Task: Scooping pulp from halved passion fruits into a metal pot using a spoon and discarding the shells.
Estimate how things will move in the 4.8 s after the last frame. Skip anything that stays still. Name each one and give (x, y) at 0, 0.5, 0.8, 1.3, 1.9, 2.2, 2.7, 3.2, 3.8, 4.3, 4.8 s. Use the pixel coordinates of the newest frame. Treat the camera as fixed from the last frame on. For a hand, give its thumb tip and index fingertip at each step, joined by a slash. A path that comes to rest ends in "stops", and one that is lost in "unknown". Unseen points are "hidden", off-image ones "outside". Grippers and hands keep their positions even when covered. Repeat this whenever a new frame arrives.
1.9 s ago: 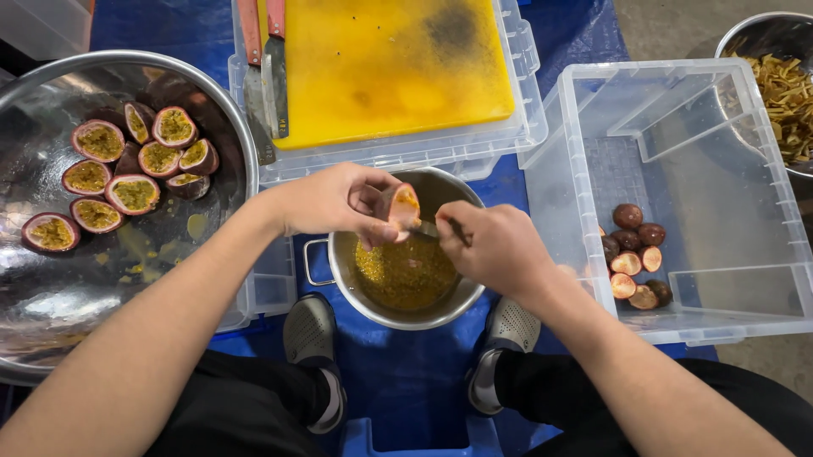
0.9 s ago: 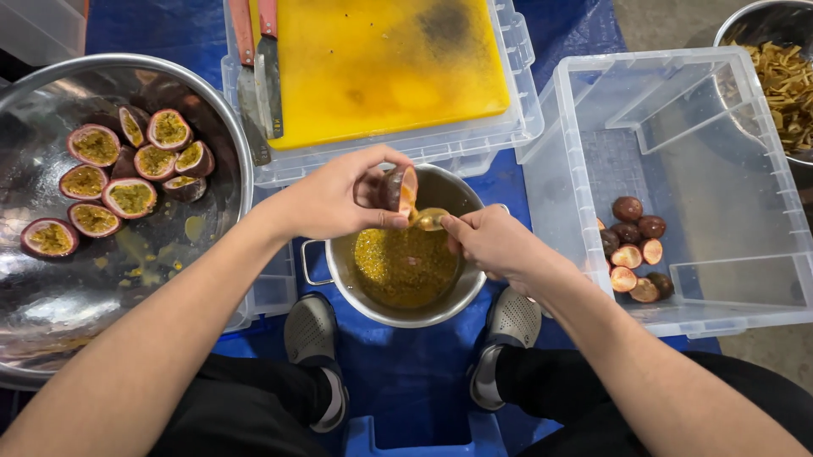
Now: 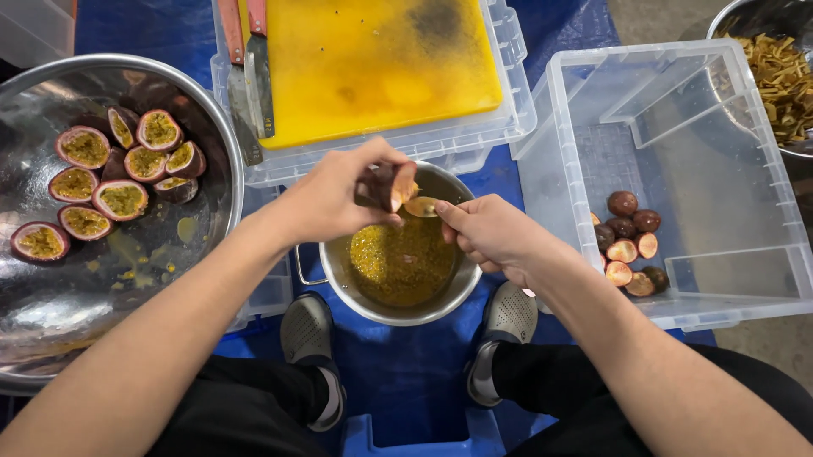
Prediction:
gold metal spoon: (438, 211) (431, 211) (446, 184) (444, 189) (427, 208) (460, 180) (443, 187) (453, 178) (450, 181) (436, 176) (435, 181)
purple passion fruit half: (395, 187) (396, 189) (387, 175) (416, 202) (403, 206) (394, 188) (401, 199) (410, 199) (365, 173) (379, 192) (390, 206)
left hand: (399, 220)/(410, 165) (400, 222)/(414, 169) (389, 218)/(395, 148) (419, 243)/(432, 167) (410, 242)/(425, 168) (397, 231)/(405, 155) (414, 240)/(425, 169) (420, 240)/(428, 173) (379, 221)/(374, 143) (389, 239)/(394, 164) (391, 248)/(408, 180)
right hand: (439, 201)/(447, 239) (433, 203)/(440, 243) (431, 194)/(437, 220) (416, 208)/(444, 224) (420, 223)/(432, 217) (433, 192)/(463, 212) (417, 198)/(456, 225) (427, 203)/(430, 207) (435, 203)/(427, 207) (412, 213)/(418, 206) (399, 215)/(404, 223)

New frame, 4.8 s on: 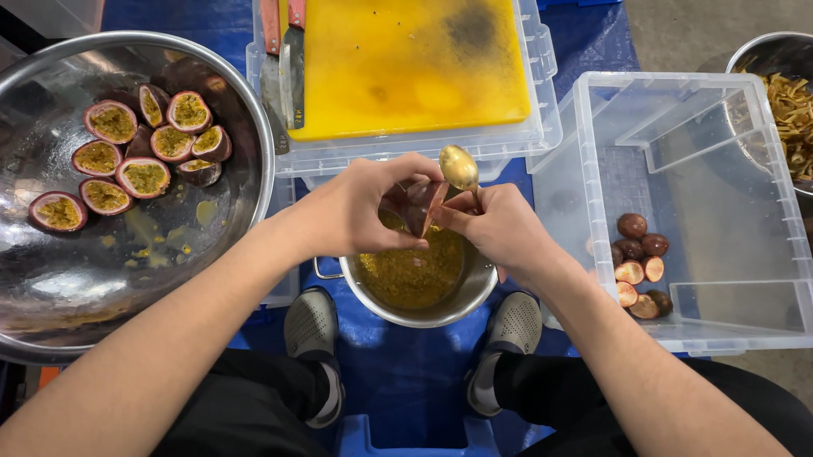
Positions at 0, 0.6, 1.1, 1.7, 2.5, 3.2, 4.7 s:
gold metal spoon: (469, 185) (464, 186) (477, 203) (533, 123) (463, 180) (465, 165) (458, 187)
purple passion fruit half: (426, 206) (396, 180) (381, 155) (708, 263) hidden hidden (645, 271)
large brownish passion fruit half: (144, 178) (144, 178) (144, 178) (144, 178) (144, 178) (137, 135) (439, 184)
left hand: (422, 248)/(446, 181) (408, 222)/(428, 150) (396, 195)/(398, 132) (664, 316)/(672, 240) (166, 208)/(108, 150) (168, 160)/(119, 121) (450, 217)/(444, 147)
right hand: (430, 216)/(433, 224) (440, 222)/(453, 221) (485, 213)/(472, 215) (557, 158)/(532, 135) (464, 192)/(440, 189) (474, 199)/(430, 194) (478, 208)/(457, 186)

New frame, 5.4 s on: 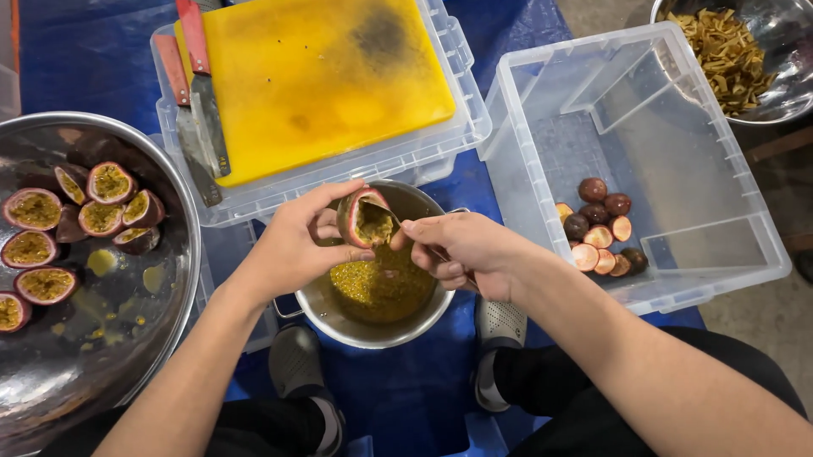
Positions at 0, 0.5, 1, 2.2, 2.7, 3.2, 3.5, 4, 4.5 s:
gold metal spoon: (394, 220) (391, 224) (396, 221) (388, 237) (396, 260) (392, 256) (388, 276) (384, 251) (390, 235)
large brownish passion fruit half: (365, 218) (362, 223) (361, 221) (344, 240) (341, 235) (344, 245) (353, 255) (357, 245) (356, 237)
left hand: (372, 258)/(366, 180) (372, 269)/(371, 181) (365, 271)/(366, 183) (338, 275)/(349, 209) (335, 259)/(350, 209) (347, 283)/(359, 208) (349, 275)/(371, 224) (368, 267)/(367, 223) (369, 271)/(364, 214)
right hand: (406, 226)/(387, 241) (405, 235)/(393, 255) (423, 233)/(405, 244) (404, 235)/(408, 248) (415, 251)/(410, 259) (413, 251)/(407, 256) (425, 256)/(420, 271) (396, 259)/(395, 270) (405, 243)/(395, 253)

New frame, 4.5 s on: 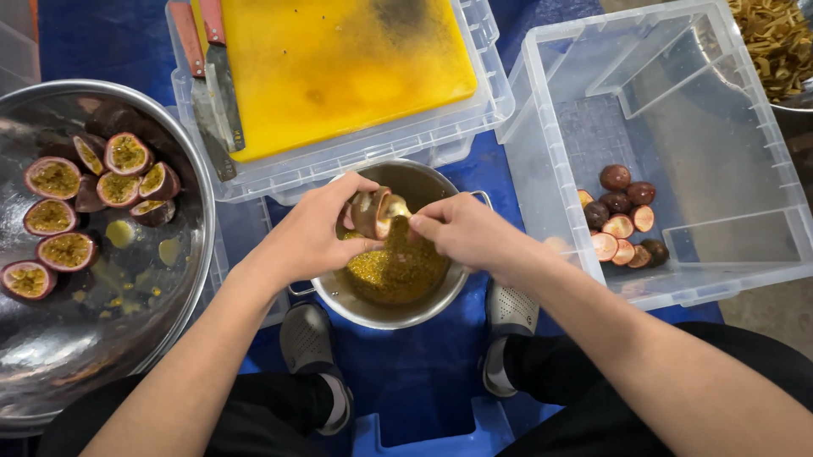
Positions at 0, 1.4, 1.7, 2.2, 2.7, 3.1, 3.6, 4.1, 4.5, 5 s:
gold metal spoon: (405, 213) (407, 195) (405, 213) (403, 198) (401, 236) (408, 194) (412, 229) (451, 137) (429, 143) (418, 175)
large brownish passion fruit half: (371, 213) (349, 180) (369, 197) (336, 177) (330, 173) (340, 190) (328, 178) (386, 206) (644, 236) (607, 264)
left hand: (383, 249)/(380, 190) (362, 213)/(346, 146) (370, 224)/(385, 170) (335, 165)/(333, 170) (322, 155)/(331, 170) (337, 170)/(344, 182) (315, 147)/(333, 183) (395, 215)/(392, 194) (637, 246)/(579, 208) (229, 203)/(224, 198)
right hand: (421, 221)/(410, 232) (423, 204)/(412, 216) (420, 219)/(411, 241) (425, 209)/(414, 219) (415, 248)/(417, 263) (420, 205)/(409, 224) (419, 245)/(418, 247) (463, 159)/(446, 157) (439, 182)/(430, 171) (441, 194)/(426, 190)

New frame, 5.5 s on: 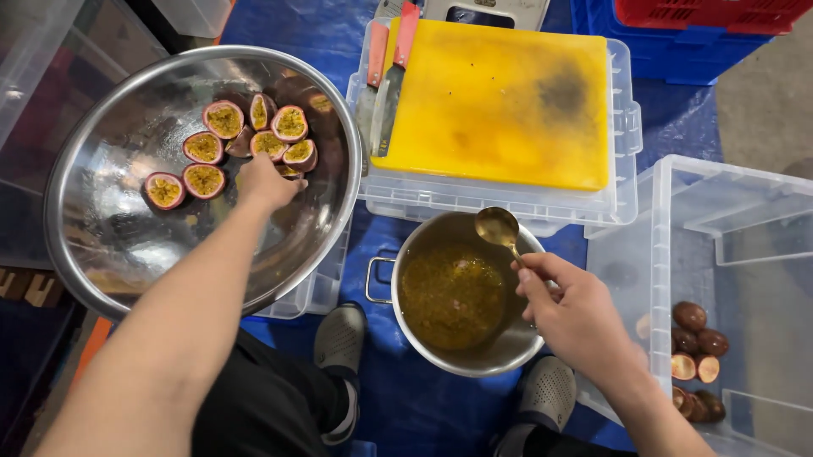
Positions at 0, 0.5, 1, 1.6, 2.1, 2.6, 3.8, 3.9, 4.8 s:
gold metal spoon: (511, 249) (508, 244) (545, 232) (531, 257) (539, 253) (526, 263) (516, 276) (521, 273) (529, 300)
small dark passion fruit half: (290, 173) (297, 134) (507, 216) (544, 259) (538, 264) (533, 271) (526, 278) (522, 277) (533, 303)
left hand: (304, 183)/(271, 167) (311, 165)/(283, 121) (489, 245)/(489, 178) (517, 289)/(523, 231) (502, 287)/(517, 232) (491, 289)/(521, 235) (483, 296)/(515, 247) (480, 295)/(513, 246) (478, 315)/(524, 283)
right hand: (531, 276)/(517, 264) (530, 268)/(512, 257) (571, 267)/(549, 233) (572, 299)/(536, 264) (586, 286)/(554, 259) (575, 304)/(538, 272) (566, 306)/(533, 285) (551, 300)/(535, 282) (569, 302)/(543, 302)

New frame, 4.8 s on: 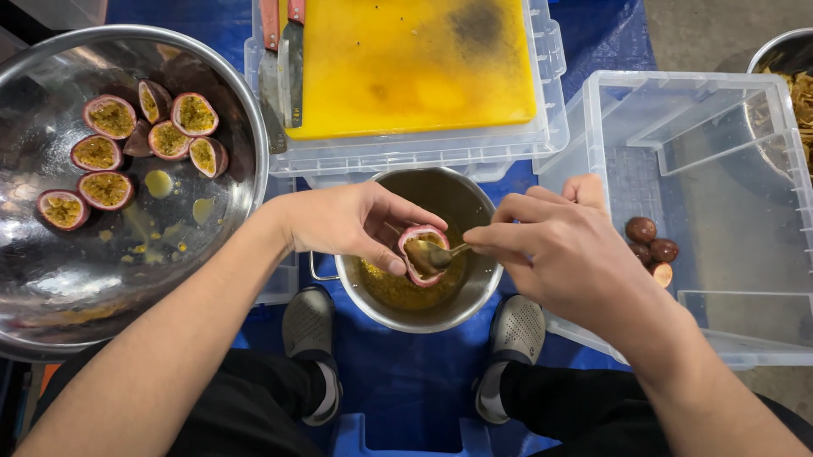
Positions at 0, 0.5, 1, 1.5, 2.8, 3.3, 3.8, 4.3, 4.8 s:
gold metal spoon: (455, 250) (440, 232) (437, 236) (440, 226) (456, 231) (467, 233) (453, 225) (434, 268) (437, 298)
small dark passion fruit half: (423, 254) (412, 225) (413, 229) (413, 215) (426, 217) (411, 192) (397, 182) (392, 180) (663, 278)
left hand: (402, 276)/(450, 233) (415, 255)/(430, 208) (400, 246)/(420, 211) (412, 242)/(427, 197) (410, 223)/(421, 217) (412, 209)/(423, 181) (404, 214)/(415, 154) (398, 216)/(411, 142) (695, 307)/(655, 291)
right hand: (494, 244)/(469, 249) (458, 237)/(455, 248) (453, 246)/(444, 260) (454, 237)/(438, 238) (472, 241)/(456, 254) (489, 244)/(478, 251) (468, 238)/(452, 244) (458, 280)/(462, 282) (445, 322)/(435, 301)

